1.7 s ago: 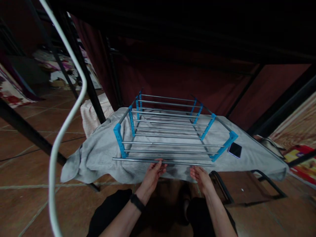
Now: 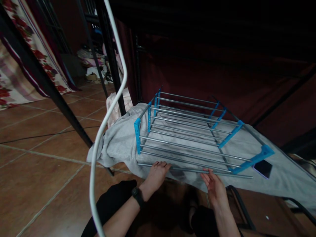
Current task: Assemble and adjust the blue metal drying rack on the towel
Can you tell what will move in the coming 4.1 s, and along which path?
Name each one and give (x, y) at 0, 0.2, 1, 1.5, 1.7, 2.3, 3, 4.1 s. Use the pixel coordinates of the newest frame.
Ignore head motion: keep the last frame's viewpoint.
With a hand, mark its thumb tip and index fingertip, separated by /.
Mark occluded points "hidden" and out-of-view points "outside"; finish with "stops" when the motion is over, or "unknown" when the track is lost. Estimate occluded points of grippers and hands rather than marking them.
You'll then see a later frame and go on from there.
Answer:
long silver metal rod: (187, 170) (183, 168) (179, 164) (185, 166) (186, 166) (184, 166) stops
left hand: (163, 171)/(172, 167) (160, 166)/(165, 164) (160, 162)/(163, 160) (163, 162)/(164, 163) (164, 162)/(165, 162) (169, 165)/(169, 164) stops
right hand: (209, 171)/(210, 172) (211, 174)/(213, 173) (212, 169)/(217, 174) (215, 167)/(220, 174) (214, 167)/(219, 174) (208, 166)/(211, 171) (205, 168)/(207, 172) (200, 174)/(195, 165)

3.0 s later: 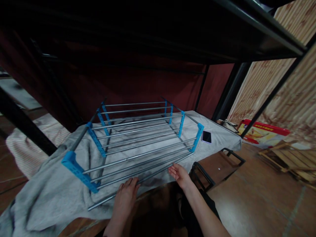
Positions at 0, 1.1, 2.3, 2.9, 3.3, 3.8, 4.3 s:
left hand: (137, 184)/(139, 183) (137, 184)/(141, 182) (131, 185)/(136, 178) (129, 186)/(133, 182) (130, 187)/(134, 184) (128, 186)/(133, 181) (128, 185)/(131, 181)
right hand: (172, 163)/(175, 166) (170, 172)/(164, 166) (173, 165)/(172, 164) (171, 168)/(170, 167) stops

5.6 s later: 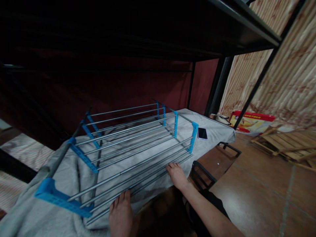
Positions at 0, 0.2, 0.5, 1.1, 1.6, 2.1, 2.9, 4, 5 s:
long silver metal rod: (153, 180) (152, 181) (151, 183) (154, 181) (156, 178) (155, 182) (157, 169) (165, 175) (157, 177)
left hand: (123, 203)/(128, 194) (123, 204)/(129, 194) (123, 204)/(130, 196) (128, 203)/(135, 192) (119, 204)/(125, 198) (127, 201)/(132, 194) (140, 204)/(148, 188) (144, 201)/(150, 190) (120, 206)/(126, 199)
right hand: (170, 171)/(167, 171) (170, 172)/(167, 173) (171, 172)/(167, 173) (168, 173)/(165, 174) (171, 170)/(168, 170) (166, 177)/(164, 177) (169, 171)/(167, 168) (172, 164)/(173, 163) (185, 163)/(185, 160)

